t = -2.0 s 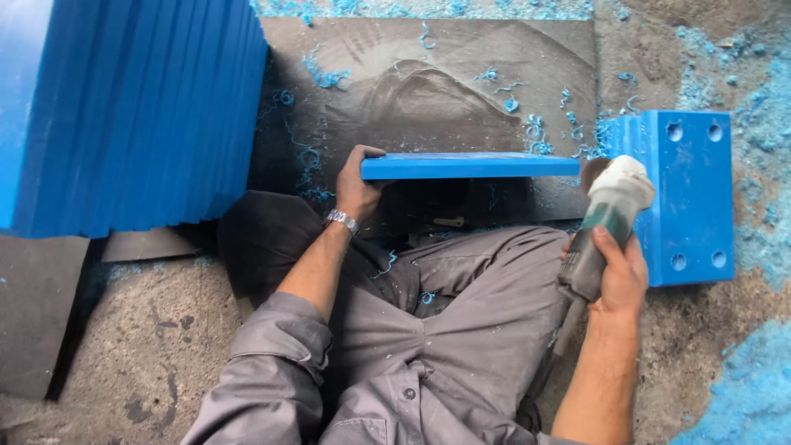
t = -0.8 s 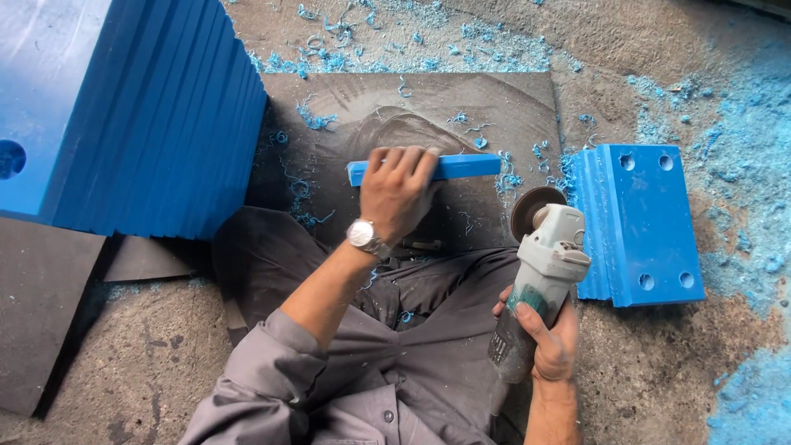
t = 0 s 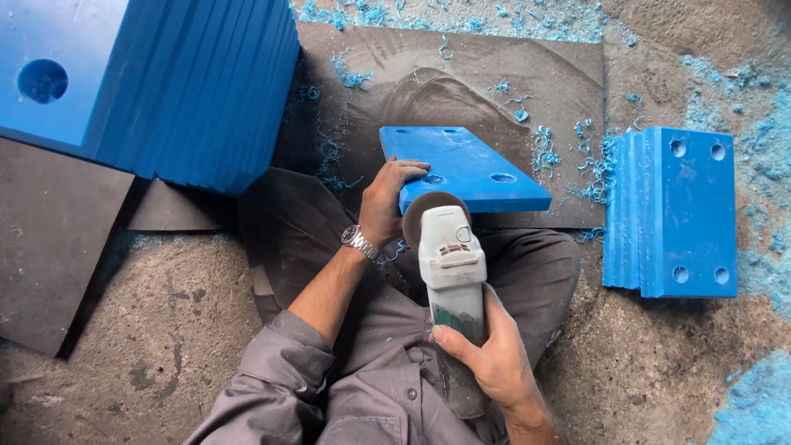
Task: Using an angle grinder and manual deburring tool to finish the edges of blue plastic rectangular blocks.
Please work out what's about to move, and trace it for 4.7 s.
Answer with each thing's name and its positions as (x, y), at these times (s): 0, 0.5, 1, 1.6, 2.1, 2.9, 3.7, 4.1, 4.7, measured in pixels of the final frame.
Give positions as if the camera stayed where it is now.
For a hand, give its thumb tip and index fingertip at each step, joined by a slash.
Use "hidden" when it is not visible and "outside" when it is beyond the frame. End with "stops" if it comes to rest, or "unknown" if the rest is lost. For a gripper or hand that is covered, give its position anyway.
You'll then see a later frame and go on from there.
blue plastic block with four holes: (460, 167) (461, 176) (456, 139) (468, 163) (474, 163) (478, 179) stops
angle grinder: (455, 294) (581, 302) (625, 321) (600, 304) (584, 284) (606, 250) (576, 243) (489, 230) (519, 234)
left hand: (439, 207)/(423, 172) (429, 209)/(424, 179) (471, 143)/(482, 131) (509, 176)/(521, 158) (405, 168)/(392, 140) (409, 184)/(404, 163) stops
right hand: (438, 333)/(452, 282) (576, 311)/(569, 288) (621, 334)/(605, 307) (589, 305)/(586, 293) (569, 283)/(573, 271) (587, 252)/(597, 238) (556, 248)/(569, 238) (470, 250)/(490, 227) (496, 245)/(516, 226)

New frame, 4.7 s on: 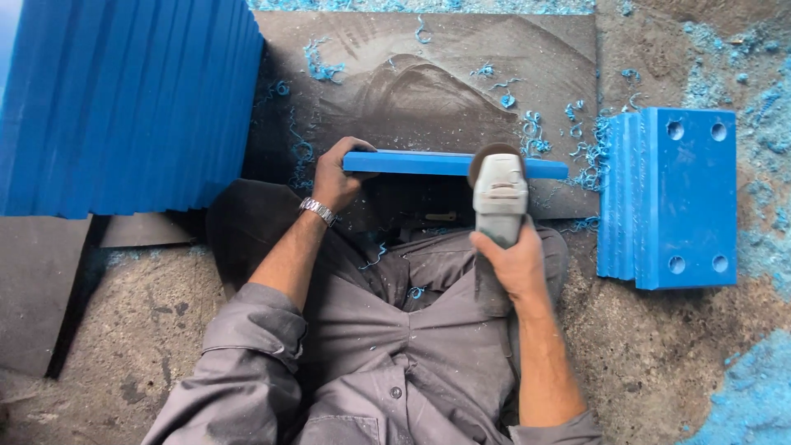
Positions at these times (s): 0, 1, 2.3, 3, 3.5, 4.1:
blue plastic block with four holes: (454, 164) (456, 159) (458, 168) (457, 149) (456, 184) (460, 187)
angle grinder: (498, 222) (394, 209) (617, 249) (579, 309) stops
left hand: (376, 172)/(372, 151) (368, 162)/(368, 138) (369, 170)/(377, 151) (496, 159)/(509, 136) (415, 200)/(411, 158) (436, 205)/(429, 175)
right hand: (473, 235)/(496, 214) (372, 229)/(398, 199) (613, 237)/(603, 233) (566, 317)/(565, 288) (556, 324)/(558, 298) (553, 320)/(560, 292)

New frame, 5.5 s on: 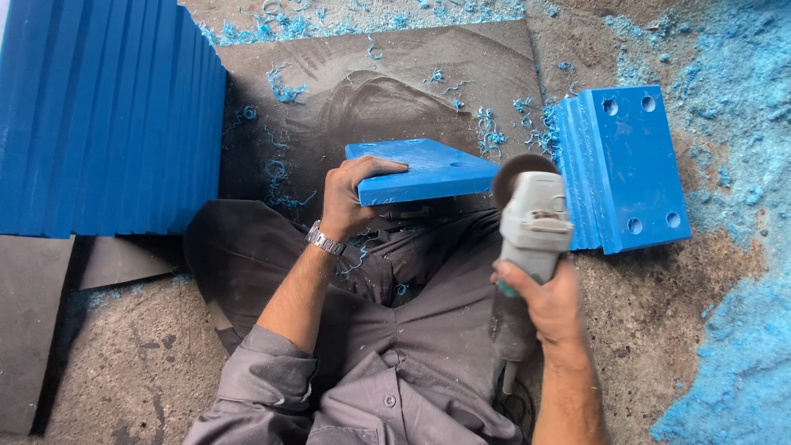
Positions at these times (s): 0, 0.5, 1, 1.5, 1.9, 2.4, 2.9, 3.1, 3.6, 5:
blue plastic block with four holes: (423, 171) (425, 170) (423, 170) (416, 175) (422, 171) (428, 171) (423, 177) (433, 169) (470, 159) (467, 142)
angle grinder: (528, 257) (521, 258) (493, 260) (497, 259) (439, 270) (415, 279) (581, 283) (630, 300) (594, 331) (572, 322)
left hand: (404, 196)/(404, 169) (403, 191)/(404, 167) (400, 191)/(403, 166) (404, 203)/(402, 176) (406, 203)/(398, 172) (407, 207)/(403, 177) (401, 207)/(402, 182) (399, 191)/(390, 163) (433, 158)/(409, 128) (447, 132)/(443, 117)
right hand: (498, 269)/(509, 248) (493, 272)/(501, 253) (465, 281)/(479, 252) (469, 281)/(483, 256) (415, 301)/(435, 259) (395, 312)/(415, 265) (576, 270)/(568, 257) (635, 310)/(619, 277) (559, 345)/(616, 340) (541, 339)/(578, 346)

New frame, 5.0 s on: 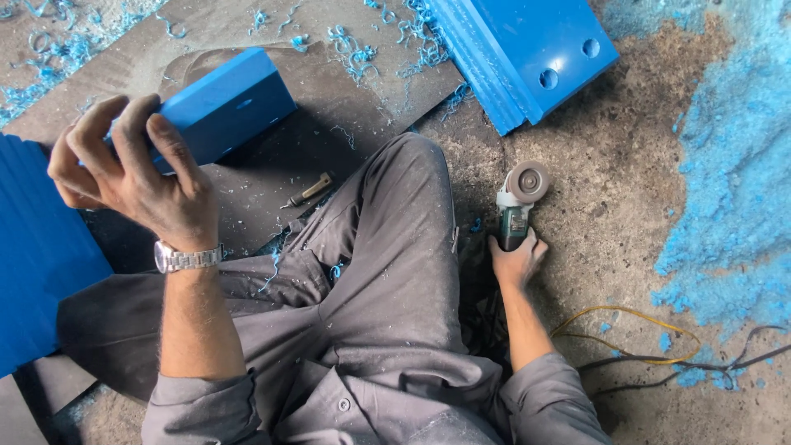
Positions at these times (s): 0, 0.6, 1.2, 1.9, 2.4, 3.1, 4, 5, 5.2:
blue plastic block with four holes: (213, 114) (169, 183) (201, 202) (283, 139) (282, 132) (278, 121) (272, 134) stops
angle grinder: (518, 208) (491, 214) stops
hand deburring tool: (309, 190) (329, 157) (351, 121) (309, 161) (252, 185) hidden (212, 142) stops
left hand: (160, 123)/(157, 102) (122, 179)/(105, 179) (193, 239)/(191, 231) (225, 175)/(221, 172) (275, 206)/(224, 191) (273, 198)/(225, 185) (253, 199)/(211, 182) stops
right hand: (494, 238)/(534, 228) (316, 196)/(310, 183) (349, 129)/(367, 104) (303, 170)/(313, 152) (250, 192)/(248, 180) (249, 199)/(257, 191) (211, 152)/(219, 138) (215, 162)/(212, 149) (216, 144)/(221, 124)

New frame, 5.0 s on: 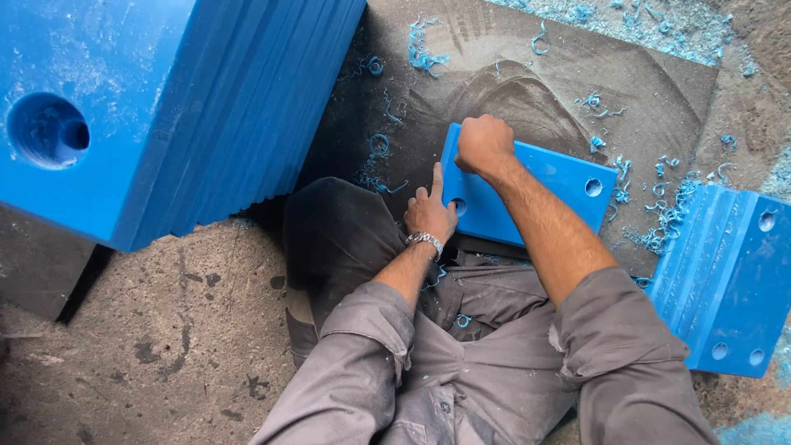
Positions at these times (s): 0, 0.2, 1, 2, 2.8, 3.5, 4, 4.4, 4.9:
blue plastic block with four holes: (528, 192) (527, 193) (503, 196) (490, 194) (487, 197) (490, 194) (486, 193) (490, 192) (498, 194)
hand deburring tool: (485, 147) (483, 145) (576, 227) (567, 252) (599, 219) (583, 194) (602, 204) (618, 212) (506, 259)
left hand: (454, 207)/(436, 163) (455, 206)/(437, 162) (450, 211)/(446, 172) (499, 249)/(515, 220) (495, 249)/(512, 219) (487, 244)/(514, 213) (483, 244)/(511, 214) (492, 248)/(516, 213) (466, 249)/(482, 189)
right hand: (467, 159)/(474, 147) (483, 150)/(502, 140) (570, 232)/(571, 236) (558, 254)/(567, 263) (585, 220)/(595, 217) (576, 199)/(588, 204) (563, 176)/(572, 170) (606, 215)/(616, 220) (509, 267)/(513, 254)

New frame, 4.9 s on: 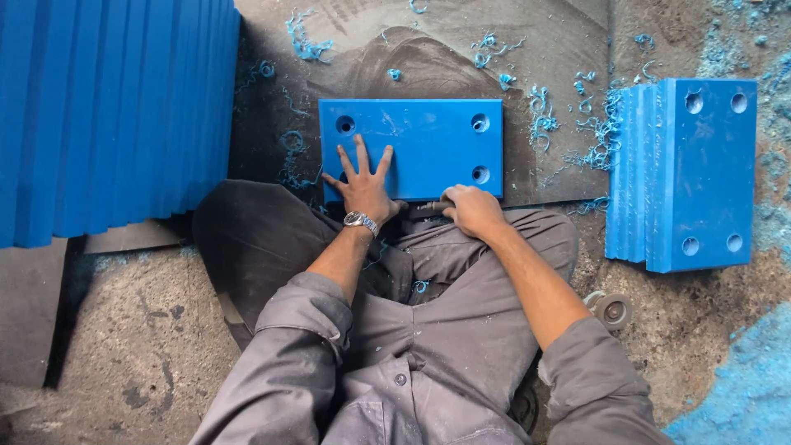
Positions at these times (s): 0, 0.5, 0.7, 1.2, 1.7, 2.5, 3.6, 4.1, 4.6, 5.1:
blue plastic block with four holes: (412, 150) (418, 132) (416, 133) (429, 141) (437, 131) (459, 141) outside outside outside outside
left hand: (399, 212)/(391, 149) (383, 156)/(347, 132) (354, 167)/(321, 157) (361, 159)/(334, 164) (389, 170)/(369, 155) (371, 145)/(352, 152) outside outside (7, 201)/outside (420, 53)/(414, 45)
right hand: (444, 215)/(446, 201) (431, 207)/(429, 192) (460, 172)/(477, 158) (507, 159)/(510, 164) (482, 98)/(498, 88) (545, 149)/(573, 144) (27, 17)/outside (3, 114)/outside (82, 163)/(76, 82) (313, 394)/(318, 365)

